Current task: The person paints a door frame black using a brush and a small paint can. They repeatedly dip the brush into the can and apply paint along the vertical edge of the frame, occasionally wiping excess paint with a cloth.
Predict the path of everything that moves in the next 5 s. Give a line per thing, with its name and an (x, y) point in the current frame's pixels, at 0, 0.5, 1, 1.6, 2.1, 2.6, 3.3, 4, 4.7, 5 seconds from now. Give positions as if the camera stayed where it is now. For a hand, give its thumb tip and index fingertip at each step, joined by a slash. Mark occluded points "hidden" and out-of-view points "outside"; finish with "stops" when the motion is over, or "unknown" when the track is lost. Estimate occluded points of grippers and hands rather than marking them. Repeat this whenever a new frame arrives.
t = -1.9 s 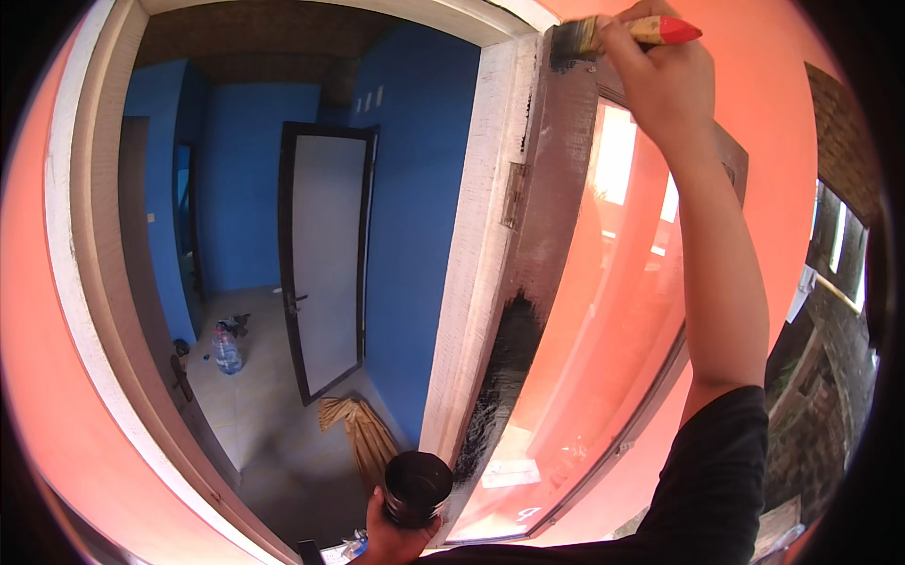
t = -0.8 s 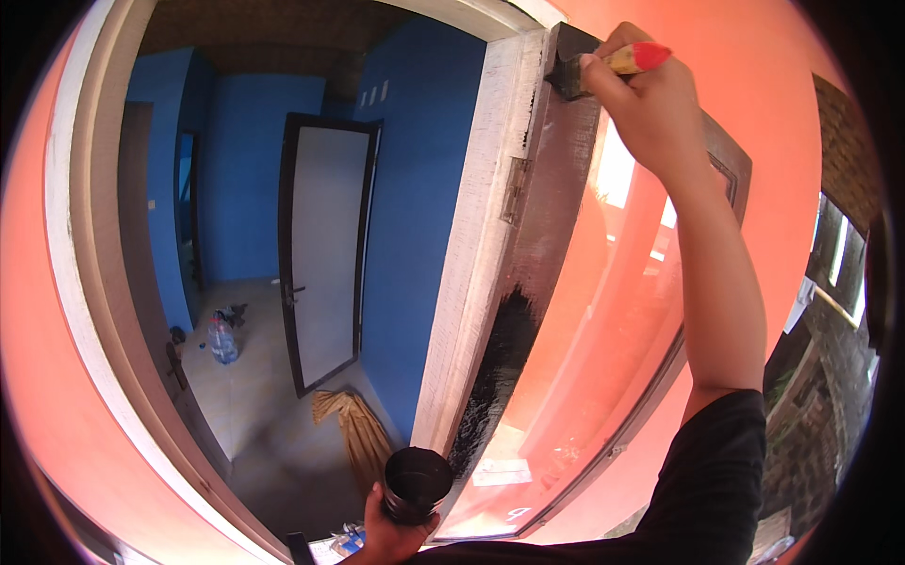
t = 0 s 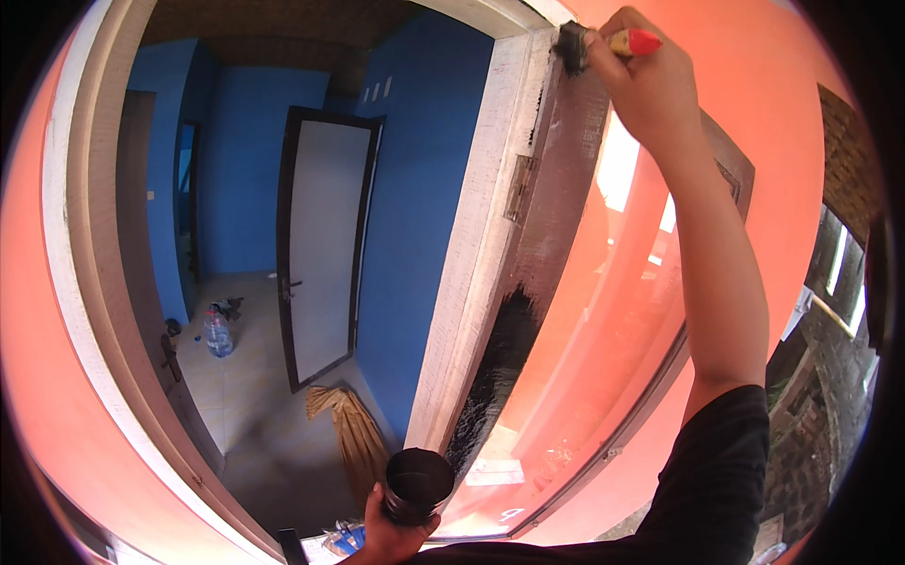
paintbrush with red-tipped wooden handle: (608, 44) (598, 59) (652, 49) (646, 56) (629, 97) (624, 124) (468, 425) (441, 427) (483, 401) (489, 407)
small can of black paint: (419, 486) (415, 484) (416, 486) (411, 484) (420, 485) (421, 488) (399, 472) (415, 481) (418, 457) (420, 454)
left hand: (372, 484)/(407, 477) (371, 484)/(408, 477) (370, 485)/(406, 479) (367, 487)/(402, 479) (374, 482)/(410, 474) (376, 488)/(417, 482) (349, 474)/(392, 453) (355, 479)/(403, 457) (359, 462)/(400, 445) (361, 464)/(405, 445)
right hand: (594, 35)/(612, 50) (576, 52)/(600, 58) (655, 38)/(656, 45) (654, 49)/(649, 51) (612, 88)/(624, 99) (605, 109)/(622, 121) (464, 442)/(468, 410) (432, 435)/(438, 418) (497, 378)/(495, 379) (501, 396)/(503, 383)

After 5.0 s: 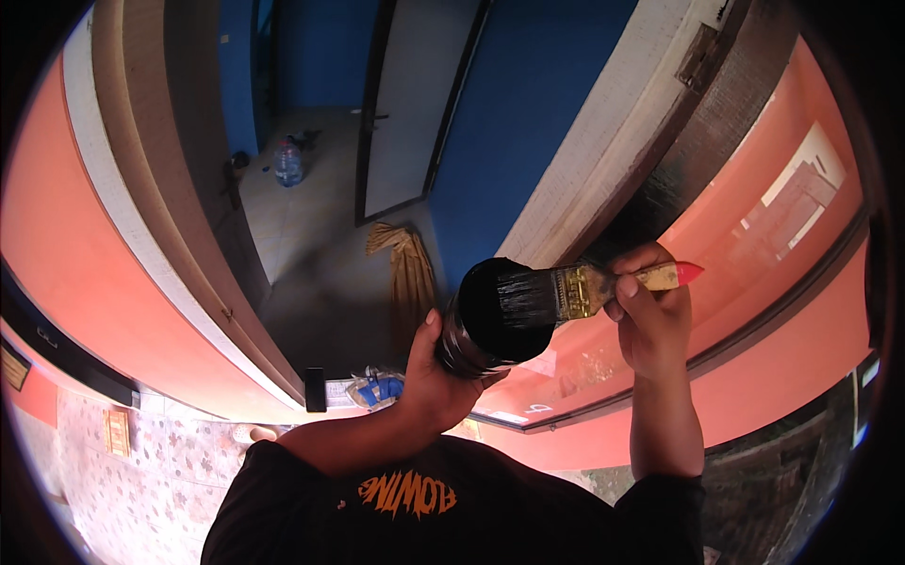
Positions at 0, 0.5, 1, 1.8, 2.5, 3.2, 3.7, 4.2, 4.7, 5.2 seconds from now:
paintbrush with red-tipped wooden handle: (601, 287) (615, 314) (587, 329) (723, 237) hidden (793, 109) hidden hidden (816, 76) (814, 93)
small can of black paint: (495, 316) (501, 316) (500, 309) (498, 308) (493, 332) (487, 335) (484, 333) (482, 338) stops
left hand: (426, 311)/(479, 301) (435, 308)/(485, 298) (437, 301)/(486, 297) (442, 295)/(495, 298) (438, 318)/(491, 322) (435, 318)/(484, 323) (432, 318)/(479, 322) stops
right hand: (620, 279)/(624, 264) (598, 328)/(612, 310) (578, 317)/(585, 317) (744, 261)/(739, 251) unknown

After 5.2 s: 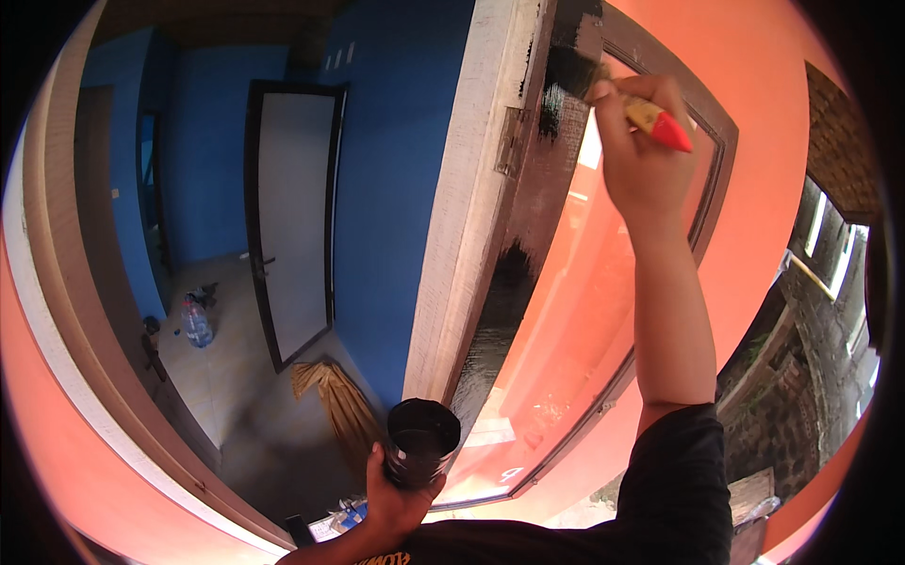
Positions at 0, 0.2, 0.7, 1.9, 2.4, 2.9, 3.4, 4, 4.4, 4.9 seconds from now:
paintbrush with red-tipped wooden handle: (617, 99) (593, 181) (610, 100) (606, 136) (571, 238) (587, 226) (598, 175) (561, 282) (602, 189) (549, 350)
right hand: (602, 85)/(620, 97) (570, 169)/(586, 177) (594, 87)/(607, 101) (585, 122)/(601, 136) (548, 224)/(571, 229) (565, 217)/(582, 227) (572, 159)/(596, 167) (537, 278)/(559, 277) (583, 177)/(605, 185) (529, 347)/(549, 345)

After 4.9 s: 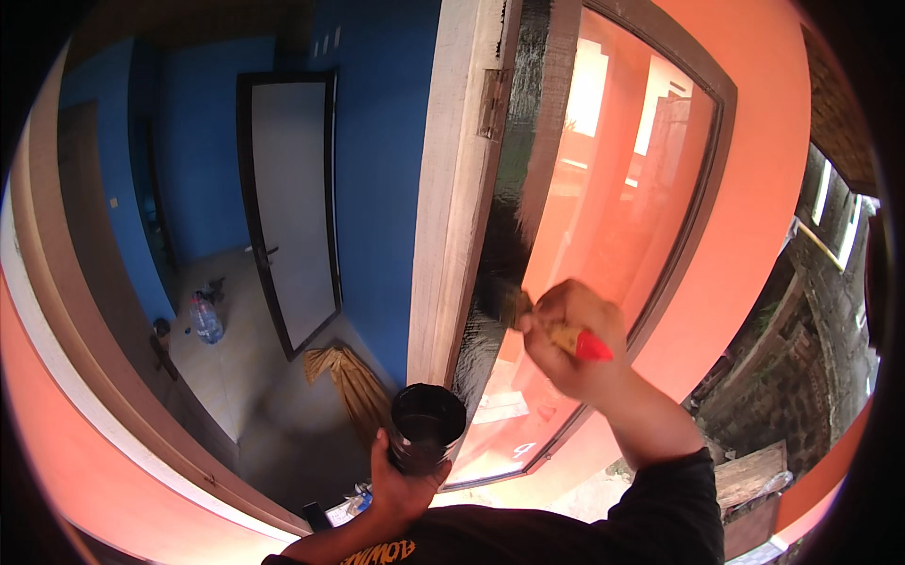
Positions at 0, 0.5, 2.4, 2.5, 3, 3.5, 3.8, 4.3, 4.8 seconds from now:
paintbrush with red-tipped wooden handle: (544, 325) (625, 54) (570, 211) (579, 285) (619, 331) (601, 358) (531, 397) (550, 346) (548, 368)
small can of black paint: (426, 427) (429, 431) (445, 424) (446, 424) (454, 431) (491, 435) (497, 433) (496, 421) (492, 409)
left hand: (377, 429)/(416, 422) (381, 435)/(418, 424) (402, 429)/(439, 414) (403, 431)/(439, 416) (411, 432)/(451, 418) (437, 433)/(483, 410) (448, 423)/(486, 401) (435, 420)/(482, 396) (432, 415)/(476, 400)
right hand: (523, 322)/(544, 320) (593, 49)/(619, 53) (549, 186)/(576, 184) (553, 274)/(576, 269) (636, 326)/(634, 321) (607, 365)/(601, 341) (529, 416)/(532, 400) (550, 342)/(549, 332) (533, 389)/(542, 370)

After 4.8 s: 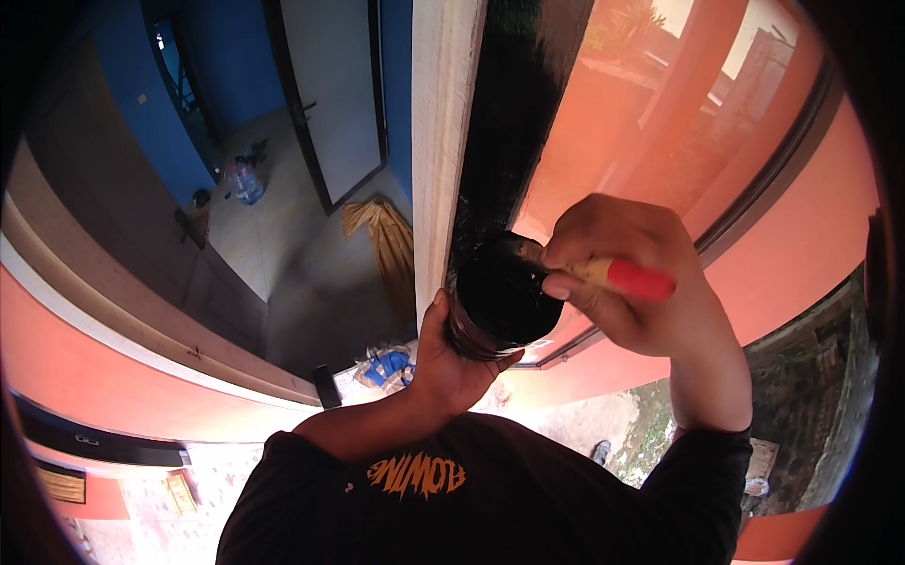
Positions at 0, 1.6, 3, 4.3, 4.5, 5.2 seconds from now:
paintbrush with red-tipped wooden handle: (573, 266) (576, 227) hidden hidden hidden hidden
small can of black paint: (503, 297) (461, 291) (413, 302) stops
left hand: (429, 291)/(488, 281) (412, 282)/(477, 278) (370, 302)/(431, 288) (362, 305)/(419, 291) stops
right hand: (547, 290)/(562, 267) (608, 206)/(589, 203) unknown

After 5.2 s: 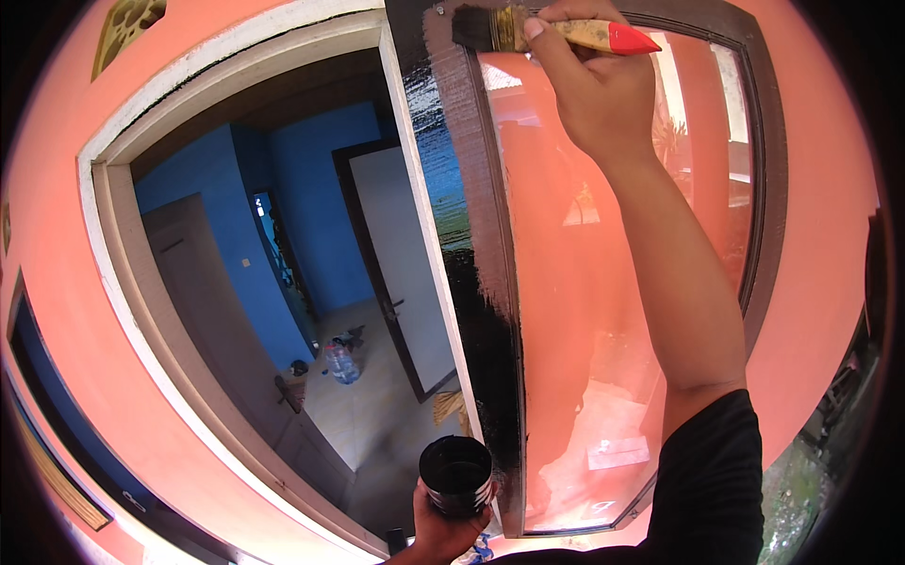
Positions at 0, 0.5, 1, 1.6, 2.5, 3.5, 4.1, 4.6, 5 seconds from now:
paintbrush with red-tipped wooden handle: (554, 32) (563, 30) (575, 20) (571, 26) (594, 79) (571, 96) (572, 74) (580, 112) (564, 122)
right hand: (546, 31)/(557, 23) (550, 25)/(559, 19) (560, 15)/(572, 15) (559, 22)/(570, 18) (578, 68)/(581, 65) (549, 82)/(557, 82) (548, 59)/(556, 61) (561, 98)/(568, 102) (546, 119)/(556, 119)

